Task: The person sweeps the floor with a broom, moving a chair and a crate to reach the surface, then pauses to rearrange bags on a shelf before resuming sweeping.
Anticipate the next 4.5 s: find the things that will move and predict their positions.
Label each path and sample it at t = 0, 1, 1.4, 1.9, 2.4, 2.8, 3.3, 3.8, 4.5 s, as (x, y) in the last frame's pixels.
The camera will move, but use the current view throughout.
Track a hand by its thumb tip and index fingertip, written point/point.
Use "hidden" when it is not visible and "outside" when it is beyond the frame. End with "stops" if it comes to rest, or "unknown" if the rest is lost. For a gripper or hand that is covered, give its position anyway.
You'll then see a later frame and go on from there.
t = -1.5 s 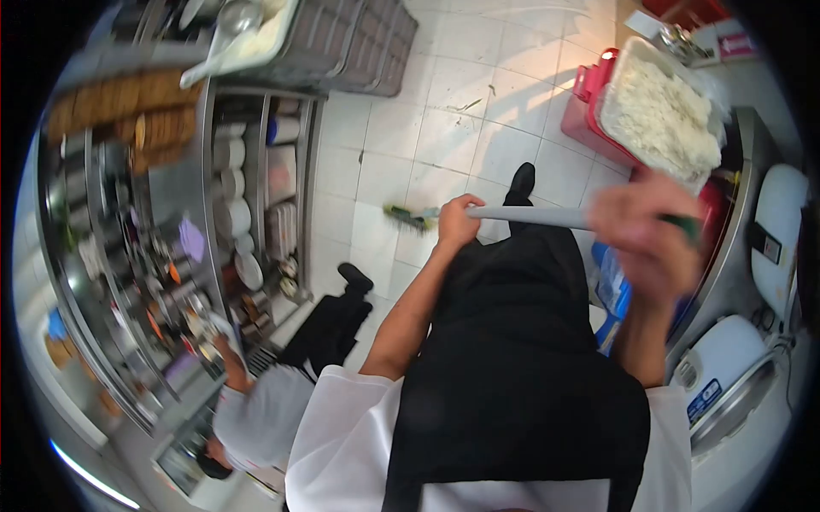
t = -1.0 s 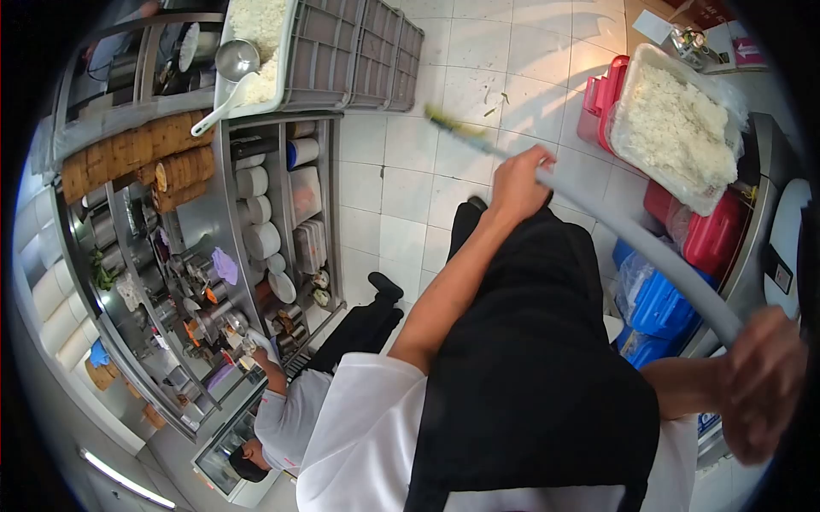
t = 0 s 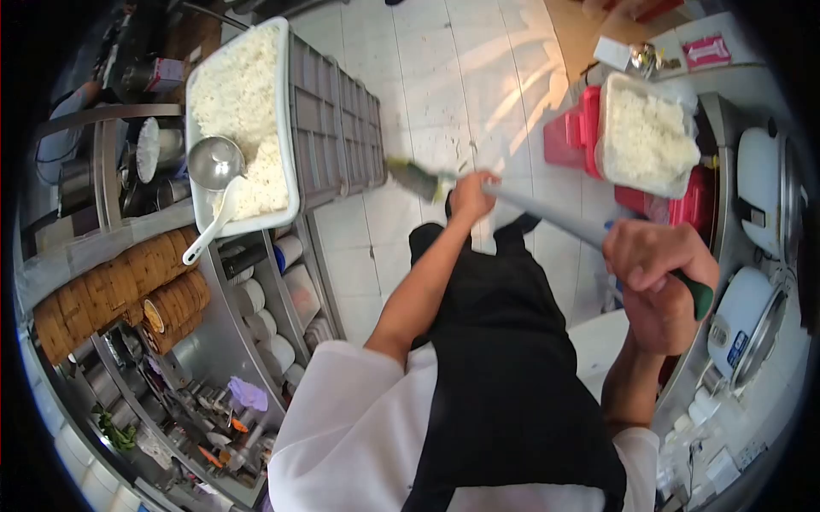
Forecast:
broom with grey handle and green bristles: (505, 195) (592, 254) (634, 278) (564, 235) (498, 231) (479, 228) (432, 338) (457, 383) (485, 306)
left hand: (489, 190)/(496, 180) (539, 221)/(539, 217) (571, 242)/(583, 224) (530, 202)/(533, 199) (488, 192)/(495, 185) (474, 196)/(481, 189) (437, 273)/(445, 267) (473, 319)/(473, 302) (469, 278)/(472, 279)
right hand: (663, 277)/(655, 274) (737, 339)/(730, 338) (744, 356)/(728, 350) (756, 276)/(750, 284) (719, 430)/(695, 431) (590, 413)/(579, 405) outside outside (471, 509)/(470, 503)

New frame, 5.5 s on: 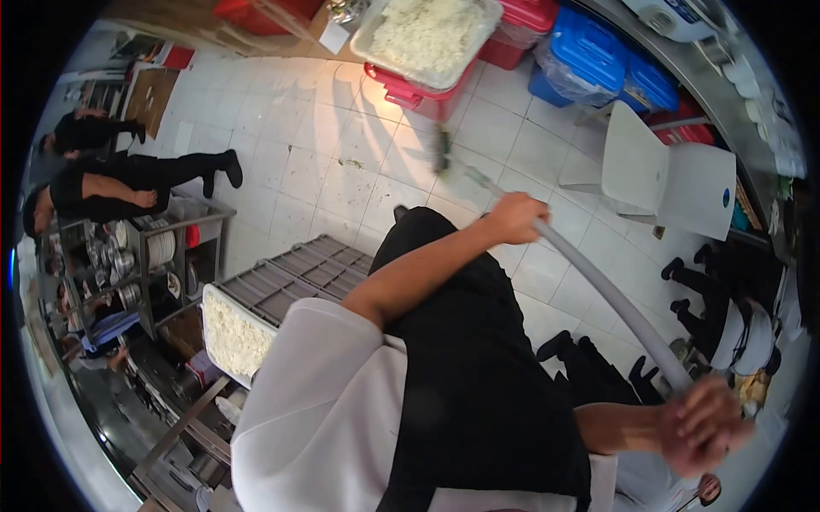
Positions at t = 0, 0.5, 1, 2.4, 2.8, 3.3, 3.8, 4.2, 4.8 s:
broom with grey handle and green bristles: (546, 232) (387, 144) (323, 121) (179, 38) (176, 50) (145, 12) (159, 13) (146, 54) (220, 119)
left hand: (534, 228)/(535, 223) (420, 160)/(418, 156) (374, 133)/(378, 122) (395, 254)/(403, 252) (351, 197)/(357, 199) (356, 193)/(368, 199) (231, 125)/(236, 126) (250, 107)/(248, 117) (316, 148)/(318, 153)
right hand: (724, 430)/(711, 430) (520, 139)/(519, 153) (284, 55)/(290, 68) (133, 24)/(134, 25) (130, 22)/(130, 25) unknown

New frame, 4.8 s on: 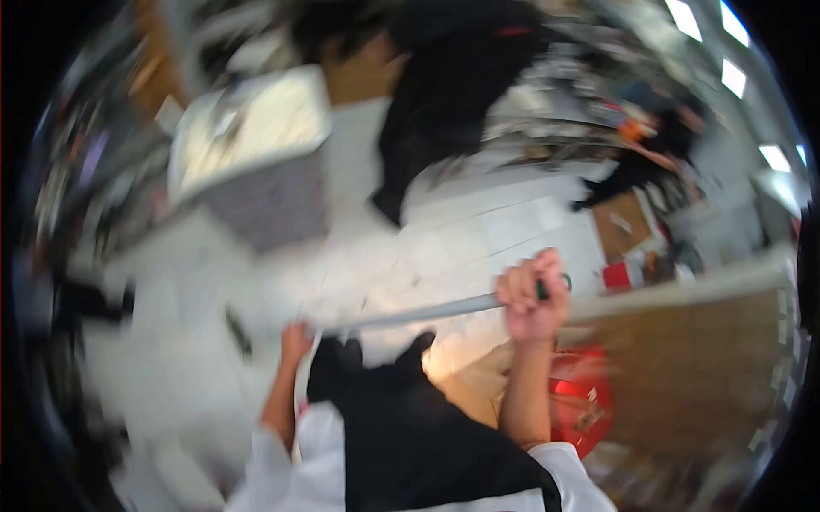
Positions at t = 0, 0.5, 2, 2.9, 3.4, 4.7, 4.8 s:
broom with grey handle and green bristles: (365, 324) (399, 323) (532, 297) (521, 325) (473, 314) (438, 312) (448, 303)
left hand: (315, 332)/(312, 328) (410, 328)/(411, 327) (497, 312)/(499, 309) (487, 325)/(487, 320) (444, 306)/(434, 308) (394, 301)/(388, 289) (399, 300)/(389, 279)
right hand: (536, 274)/(519, 271) (595, 371)/(578, 380) (677, 310)/(668, 313) (669, 335)/(665, 336) (576, 324)/(570, 331) (521, 346)/(524, 344) (537, 328)/(539, 329)

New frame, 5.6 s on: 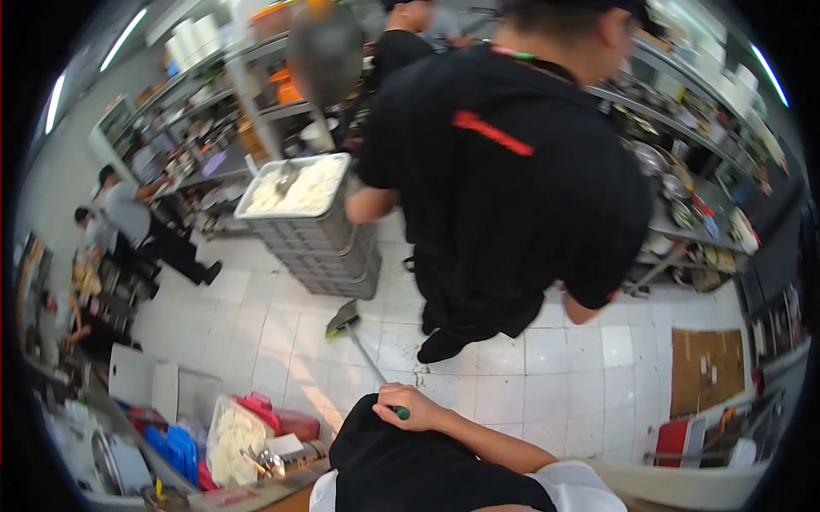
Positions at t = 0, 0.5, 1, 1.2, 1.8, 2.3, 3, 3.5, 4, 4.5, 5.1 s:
broom with grey handle and green bristles: (369, 361) (326, 321) (298, 277) (300, 280) (288, 281) (346, 325) (367, 330) (498, 300) (548, 242) (449, 136) (412, 92)
left hand: (338, 457)/(337, 460) (314, 471)/(314, 476) (279, 399)/(285, 398) (276, 391)/(282, 392) (310, 325)/(310, 308) (383, 351)/(388, 350) (390, 357)/(394, 356) (486, 319)/(508, 303) (325, 318)/(324, 325) (371, 280)/(373, 288) (407, 170)/(406, 172)
right hand: (377, 408)/(391, 409) (352, 356)/(358, 366) (318, 284)/(320, 301) (326, 291)/(327, 312) (328, 270)/(326, 284) (304, 287)/(313, 310) (343, 306)/(347, 328) (527, 266)/(517, 288) (585, 230)/(585, 237) (463, 104)/(468, 110) (436, 83)/(440, 85)

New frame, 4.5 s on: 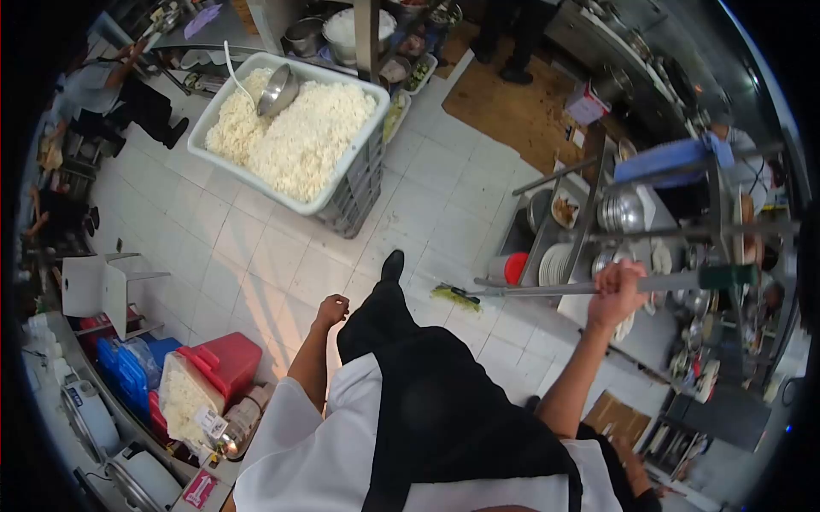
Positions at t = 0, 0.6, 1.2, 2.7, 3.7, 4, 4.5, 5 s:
broom with grey handle and green bristles: (564, 289) (557, 90) (562, 82) (581, 162) (517, 244) (522, 249) (467, 268) (439, 296)
left hand: (348, 299)/(348, 304) (459, 156)/(457, 152) (526, 113)/(521, 111) (541, 201)/(540, 201) (468, 253)/(475, 254) (482, 263)/(488, 261) (441, 281)/(442, 283) (424, 302)/(431, 299)
right hand: (628, 260)/(626, 280) (615, 130)/(617, 137) (636, 70)/(640, 64) (673, 135)/(660, 131) (599, 300)/(595, 306) (620, 389)/(608, 395) (543, 361)/(531, 373) (413, 353)/(412, 351)

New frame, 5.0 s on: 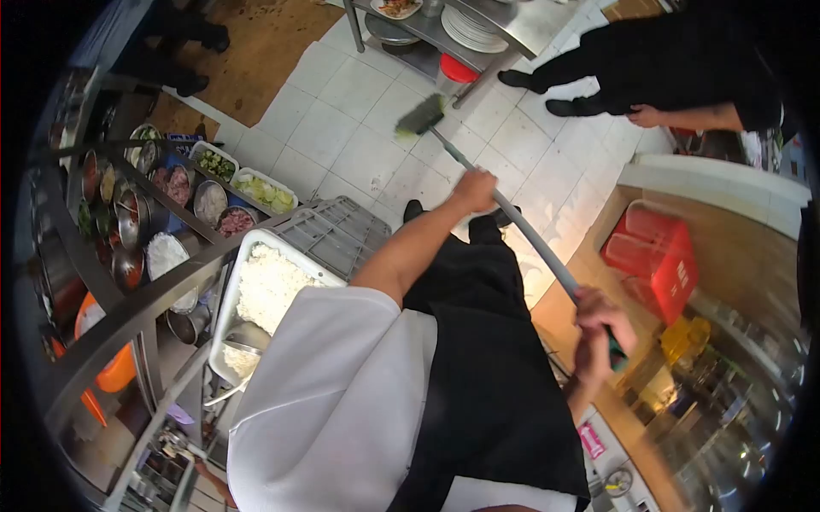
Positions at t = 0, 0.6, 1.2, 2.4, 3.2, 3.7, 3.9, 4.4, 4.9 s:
broom with grey handle and green bristles: (506, 207) (528, 244) (515, 304) (625, 329) (664, 319) (680, 302) (677, 320) (693, 302) (695, 278)
left hand: (491, 199)/(489, 190) (499, 229)/(496, 224) (458, 265)/(459, 254) (598, 306)/(599, 302) (628, 294)/(627, 291) (653, 283)/(653, 280) (642, 300)/(642, 299) (663, 278)/(665, 276) (661, 253)/(663, 253)
right hand: (590, 323)/(587, 321) (606, 355)/(602, 358) (590, 384)/(588, 386) (669, 440)/(666, 437) (713, 379)/(712, 378) (724, 368)/(722, 366) (728, 369)/(725, 372) (738, 362)/(737, 360) (738, 341)/(736, 340)

